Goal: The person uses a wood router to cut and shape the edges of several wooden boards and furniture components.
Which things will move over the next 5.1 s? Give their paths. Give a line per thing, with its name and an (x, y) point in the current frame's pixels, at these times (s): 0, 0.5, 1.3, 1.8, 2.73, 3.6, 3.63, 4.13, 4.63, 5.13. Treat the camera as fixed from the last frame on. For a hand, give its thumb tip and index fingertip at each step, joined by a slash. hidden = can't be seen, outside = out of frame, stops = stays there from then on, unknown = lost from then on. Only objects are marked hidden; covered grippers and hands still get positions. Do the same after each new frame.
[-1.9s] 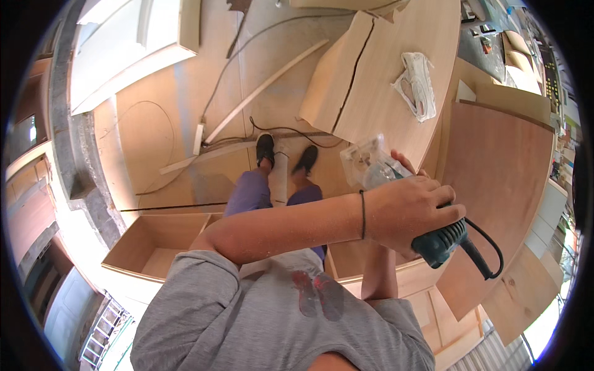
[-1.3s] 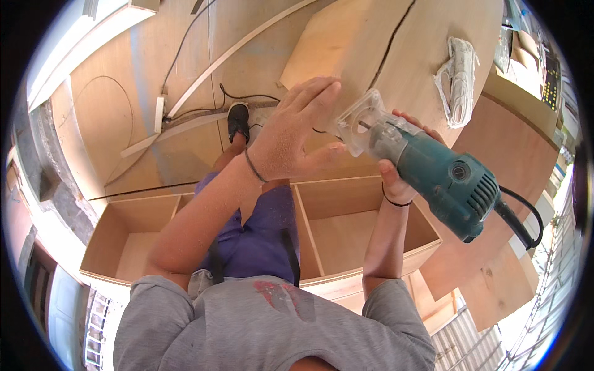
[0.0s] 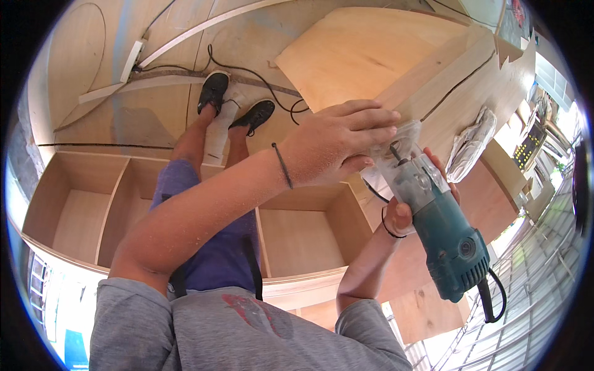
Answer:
teal wood router: (436, 218) (448, 205) (476, 185) (486, 173) (482, 157) (471, 167) (470, 166) (468, 166) (483, 175) (488, 171)
black power cord: (262, 80) (262, 80) (262, 80) (262, 80) (262, 80) (257, 170) (249, 168) (313, 60) (327, 53) (327, 53)
left hand: (364, 163)/(395, 131) (378, 151)/(406, 124) (404, 128)/(427, 102) (415, 118)/(436, 91) (374, 75)/(381, 61) (206, 147)/(194, 150) (186, 135)/(174, 140) outside (416, 114)/(432, 88) (415, 113)/(439, 88)
right hand: (397, 210)/(455, 177) (412, 197)/(466, 171) (440, 169)/(488, 152) (451, 154)/(491, 138) (456, 135)/(484, 127) (435, 144)/(478, 134) (435, 143)/(477, 133) (431, 144)/(476, 135) (452, 155)/(495, 146) (455, 155)/(500, 142)

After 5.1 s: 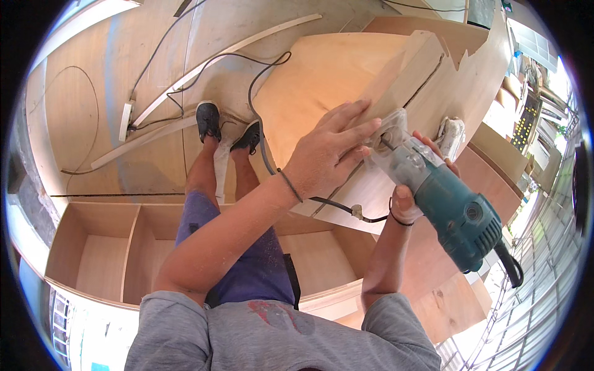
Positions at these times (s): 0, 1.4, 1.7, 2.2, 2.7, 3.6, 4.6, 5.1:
teal wood router: (440, 195) (439, 191) (437, 191) (438, 188) (382, 237) (434, 185) (451, 176) (454, 170)
left hand: (359, 152)/(378, 122) (364, 152)/(377, 120) (360, 154)/(374, 121) (359, 150)/(372, 118) (315, 194)/(328, 162) (360, 148)/(376, 117) (375, 139)/(391, 109) (380, 133)/(395, 104)
right hand: (396, 189)/(455, 160) (396, 189)/(456, 157) (394, 190)/(453, 159) (394, 189)/(452, 155) (341, 237)/(407, 202) (393, 186)/(453, 150) (412, 174)/(467, 144) (418, 166)/(470, 139)

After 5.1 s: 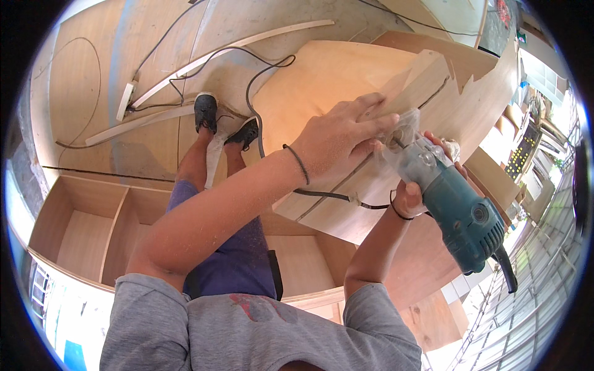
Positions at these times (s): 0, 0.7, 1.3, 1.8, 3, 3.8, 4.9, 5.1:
teal wood router: (445, 192) (448, 187) (385, 227) (395, 212) (460, 178) (469, 169) (450, 192) (461, 176)
left hand: (376, 146)/(395, 120) (374, 134)/(396, 109) (320, 173)/(344, 145) (338, 160)/(353, 130) (387, 131)/(400, 107) (400, 121)/(413, 98) (380, 140)/(397, 113) (394, 129)/(409, 104)
right hand: (410, 184)/(465, 164) (407, 170)/(462, 155) (346, 222)/(414, 199) (363, 205)/(427, 180) (425, 168)/(468, 145) (440, 154)/(473, 136) (414, 179)/(464, 162) (429, 166)/(472, 148)

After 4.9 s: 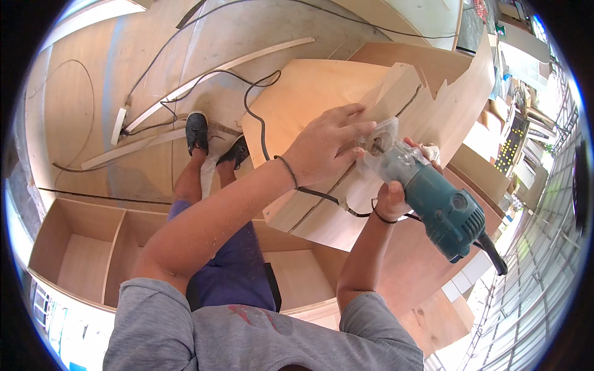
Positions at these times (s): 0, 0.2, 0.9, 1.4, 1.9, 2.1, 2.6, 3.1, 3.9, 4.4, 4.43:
teal wood router: (429, 190) (438, 175) (445, 166) (447, 167) (454, 158) (448, 162) (448, 162) (452, 159) (369, 221) (385, 276) (386, 279)
left hand: (359, 151)/(372, 124) (371, 139)/(383, 114) (376, 131)/(391, 108) (377, 131)/(389, 107) (382, 129)/(392, 103) (380, 129)/(391, 104) (379, 126)/(392, 103) (382, 125)/(394, 103) (312, 182)/(323, 151) (269, 247)/(260, 223) (268, 255)/(258, 230)
right hand: (392, 182)/(440, 161) (405, 169)/(448, 147) (411, 162)/(455, 140) (414, 161)/(452, 136) (421, 151)/(454, 128) (416, 154)/(453, 133) (414, 152)/(453, 132) (421, 149)/(453, 130) (337, 220)/(393, 192) (350, 272)/(406, 248) (352, 277)/(406, 250)

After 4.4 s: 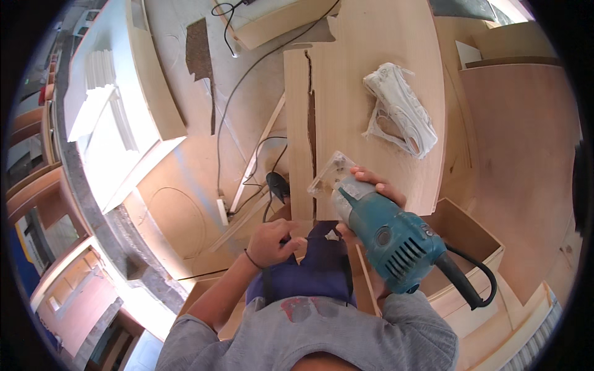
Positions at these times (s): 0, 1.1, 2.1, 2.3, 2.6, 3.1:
teal wood router: (381, 224) outside (357, 137) (345, 120) (345, 112) (344, 91)
black power cord: (258, 153) (236, 205) (275, 141) (265, 116) stops
left hand: (303, 242)/(296, 227) (176, 178)/(177, 174) (237, 107)/(243, 97) (292, 127)/(293, 86) (303, 127)/(305, 90) (307, 111)/(310, 84)
right hand: (336, 232)/(381, 182) outside (311, 138)/(379, 109) (304, 129)/(368, 96) (301, 117)/(364, 90) (311, 106)/(367, 73)

